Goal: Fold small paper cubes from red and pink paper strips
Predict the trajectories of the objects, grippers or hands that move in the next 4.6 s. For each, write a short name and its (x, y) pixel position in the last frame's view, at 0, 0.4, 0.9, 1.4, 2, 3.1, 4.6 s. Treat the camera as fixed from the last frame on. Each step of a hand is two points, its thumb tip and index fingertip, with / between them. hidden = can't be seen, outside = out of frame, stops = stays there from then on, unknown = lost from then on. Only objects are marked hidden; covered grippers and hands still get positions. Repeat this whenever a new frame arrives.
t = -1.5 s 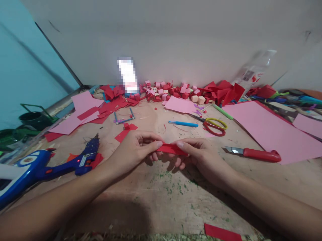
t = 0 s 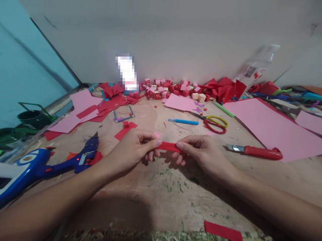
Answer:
folded red paper strip: (169, 147) (167, 154) (169, 151) (170, 151) (171, 151) (171, 150) (168, 145)
left hand: (163, 142)/(160, 156) (168, 150)/(167, 161) (166, 148)/(164, 157) (166, 154)/(166, 157) (165, 151)/(164, 162) (164, 149)/(162, 161) (160, 143)/(160, 153)
right hand: (172, 143)/(172, 154) (166, 151)/(166, 159) (170, 147)/(173, 156) (171, 149)/(169, 158) (171, 155)/(167, 159) (178, 151)/(174, 159) (178, 150)/(173, 159)

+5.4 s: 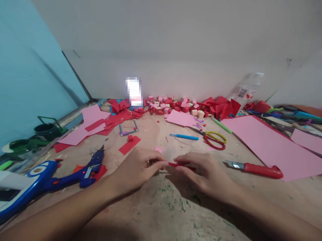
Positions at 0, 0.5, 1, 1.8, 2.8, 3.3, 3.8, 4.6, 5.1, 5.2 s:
folded red paper strip: (172, 164) (172, 167) (171, 168) (172, 168) (173, 168) (174, 170) stops
left hand: (166, 162)/(167, 171) (170, 170)/(171, 177) (169, 172)/(170, 173) (170, 171)/(174, 171) (172, 172)/(174, 174) (170, 171)/(173, 175) (173, 177)/(172, 181) (170, 173)/(169, 182) (171, 173)/(171, 179) (170, 172)/(170, 177)
right hand: (177, 168)/(173, 171) (176, 169)/(172, 176) (173, 173)/(171, 181) (175, 172)/(170, 179) (176, 171)/(172, 174) (177, 172)/(173, 174) (175, 176)/(173, 178) stops

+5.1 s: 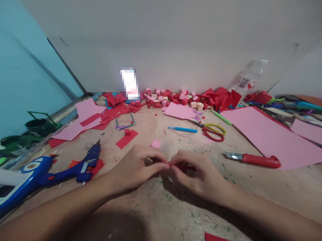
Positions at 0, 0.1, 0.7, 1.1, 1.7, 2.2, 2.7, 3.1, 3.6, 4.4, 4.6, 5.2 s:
left hand: (168, 166)/(168, 172) (167, 165)/(167, 170) (165, 161)/(167, 164) (166, 161)/(170, 163) (166, 160)/(169, 161) (166, 164)/(170, 167) (167, 165)/(169, 171) (168, 169)/(173, 166) (168, 169)/(172, 170) (171, 173)/(169, 173) (171, 171)/(172, 169) (170, 169)/(169, 171)
right hand: (172, 169)/(170, 173) (172, 169)/(169, 173) (170, 166)/(166, 171) (171, 163)/(166, 168) (172, 163)/(164, 167) (171, 164)/(169, 169) (171, 167)/(168, 169) (170, 167)/(171, 170) (166, 168)/(171, 171) (172, 168)/(169, 174) stops

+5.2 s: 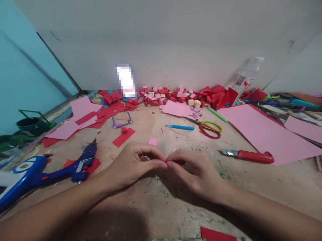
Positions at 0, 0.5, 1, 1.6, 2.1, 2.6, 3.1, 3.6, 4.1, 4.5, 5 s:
folded red paper strip: (167, 162) (168, 162) (168, 162) (167, 162) (167, 159) (164, 156) (166, 157) (167, 160) stops
left hand: (166, 166)/(165, 168) (168, 165)/(167, 166) (167, 165)/(165, 168) (167, 164)/(163, 167) (162, 160)/(166, 163) (162, 159)/(165, 159) (165, 161)/(167, 161) (169, 166)/(166, 163) (169, 168)/(170, 165) (166, 163)/(169, 166) (167, 162)/(168, 165)
right hand: (169, 165)/(164, 171) (170, 165)/(161, 171) (169, 164)/(159, 170) (168, 165)/(165, 171) (169, 164)/(166, 169) (170, 161)/(162, 165) (170, 162)/(167, 164) (172, 167)/(166, 168) (173, 165)/(169, 167) (172, 164)/(168, 165) (173, 162)/(171, 165)

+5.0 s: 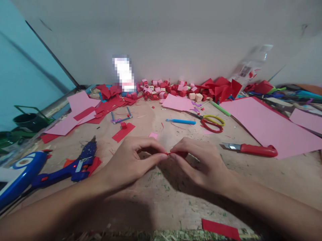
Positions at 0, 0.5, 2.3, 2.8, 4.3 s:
folded red paper strip: (169, 154) (168, 160) (168, 174) (168, 162) (173, 139)
small pink paper cube: (153, 136) (153, 136) (153, 136) (153, 136) (151, 145)
left hand: (167, 157)/(168, 159) (171, 165)/(166, 166) (173, 180)/(166, 182) (165, 167)/(167, 170) (164, 154)/(155, 147)
right hand: (174, 157)/(171, 159) (172, 161)/(170, 166) (172, 175)/(169, 184) (170, 165)/(175, 179) (173, 142)/(176, 150)

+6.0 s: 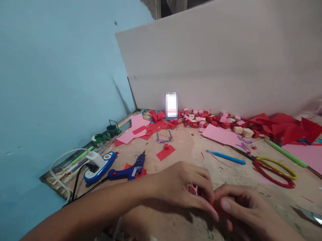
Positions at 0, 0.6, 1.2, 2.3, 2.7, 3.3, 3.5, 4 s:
wide red paper strip: (139, 130) hidden hidden (216, 184) (211, 186) (212, 185) (212, 186) (210, 183)
left hand: (217, 216)/(205, 209) (148, 129)/(146, 126) (144, 132)/(142, 128) (213, 192)/(205, 197) (216, 197)/(212, 192) (216, 194)/(222, 184) (217, 193)/(218, 185) (215, 184)/(214, 194)

